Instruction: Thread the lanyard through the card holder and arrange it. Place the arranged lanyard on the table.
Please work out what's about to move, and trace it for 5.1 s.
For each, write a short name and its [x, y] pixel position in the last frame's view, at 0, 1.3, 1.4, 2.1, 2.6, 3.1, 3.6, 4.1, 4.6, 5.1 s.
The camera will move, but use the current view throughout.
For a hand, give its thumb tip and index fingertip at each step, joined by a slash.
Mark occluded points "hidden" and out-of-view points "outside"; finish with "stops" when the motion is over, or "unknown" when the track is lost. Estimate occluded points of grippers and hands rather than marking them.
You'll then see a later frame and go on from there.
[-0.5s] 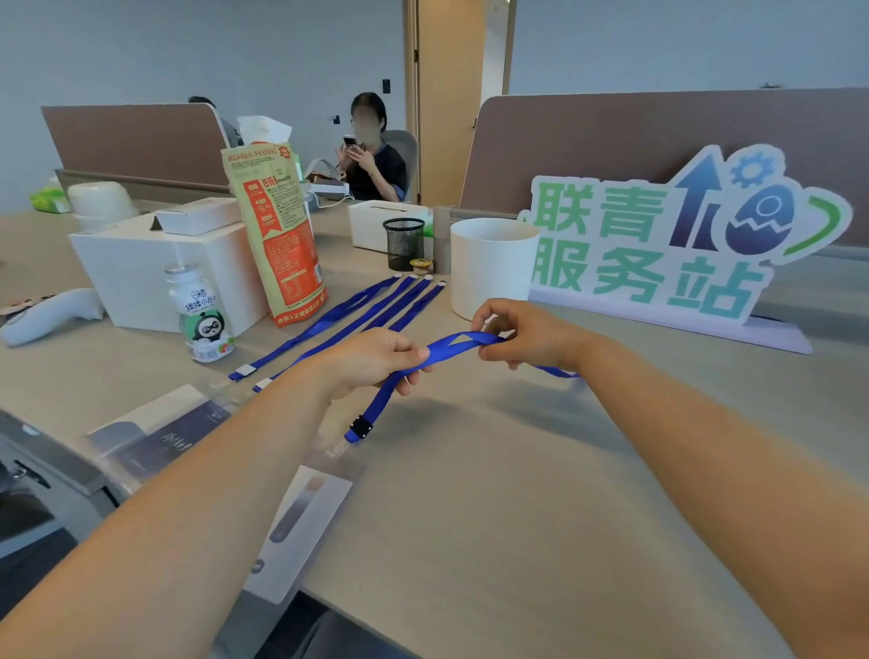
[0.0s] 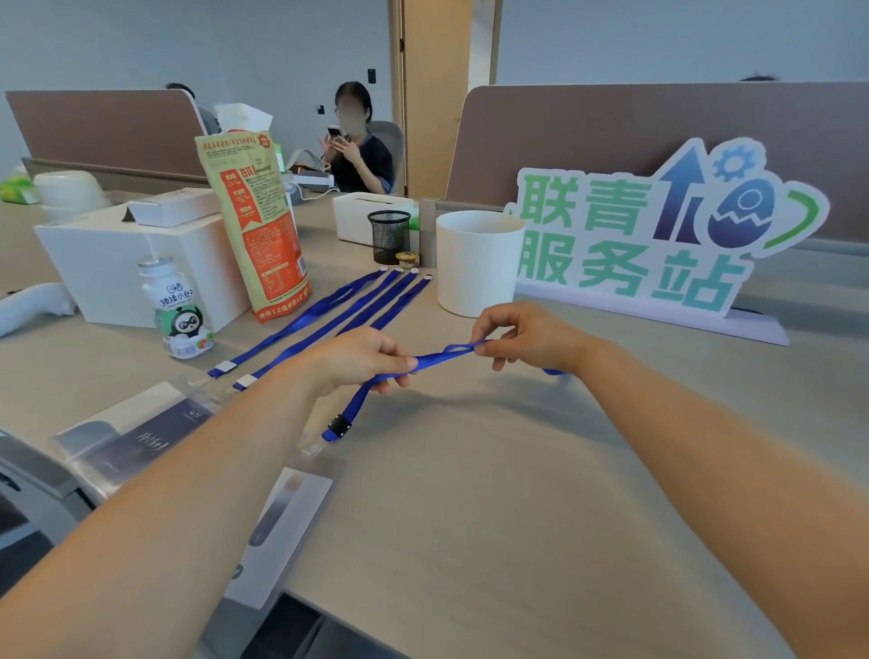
blue lanyard with black buckle and clear card holder: [421, 361] [461, 366] [470, 363] [468, 326] [430, 330] [350, 353] [380, 366] [387, 361] [387, 365] [394, 362]
left hand: [417, 362]/[416, 373] [502, 325]/[506, 360] [509, 337]/[505, 361] [462, 318]/[460, 336] [420, 328]/[414, 342] [390, 312]/[391, 313] [393, 320]/[396, 315] [414, 315]/[404, 321] [402, 331]/[404, 331] [418, 308]/[405, 311]
right hand: [475, 349]/[475, 347] [522, 348]/[513, 355] [527, 349]/[525, 358] [555, 347]/[550, 362] [523, 318]/[526, 314] [414, 242]/[416, 238] [412, 273]/[414, 264] [428, 273]/[432, 262] [430, 257]/[432, 253] [414, 245]/[411, 255]

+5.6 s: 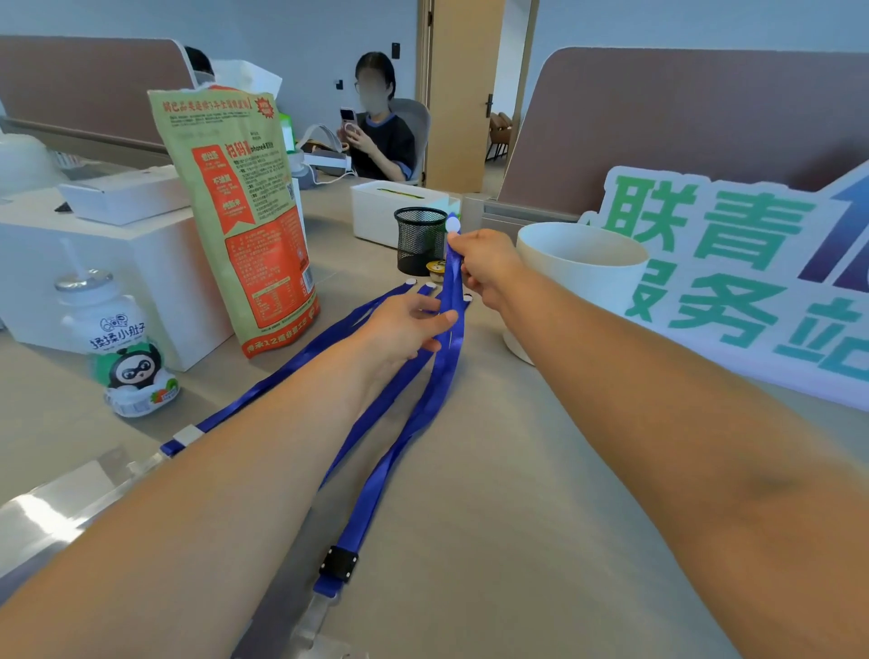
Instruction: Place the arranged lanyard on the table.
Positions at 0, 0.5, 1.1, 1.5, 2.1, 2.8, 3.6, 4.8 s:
blue lanyard with black buckle and clear card holder: [424, 412] [425, 410] [428, 416] [417, 415] [411, 423] [393, 427] [409, 432] [396, 467]
left hand: [455, 311]/[440, 303] [441, 310]/[458, 308] [447, 336]/[441, 325] [453, 361]/[444, 337] [464, 398]/[441, 382] [416, 418]/[412, 406] [413, 451]/[411, 440] [370, 595]/[332, 540]
right hand: [448, 233]/[451, 248] [453, 226]/[457, 242] [467, 257]/[465, 267] [474, 290]/[473, 265] [467, 325]/[470, 304] [462, 347]/[436, 337] [449, 348]/[462, 354] [378, 454]/[411, 394]

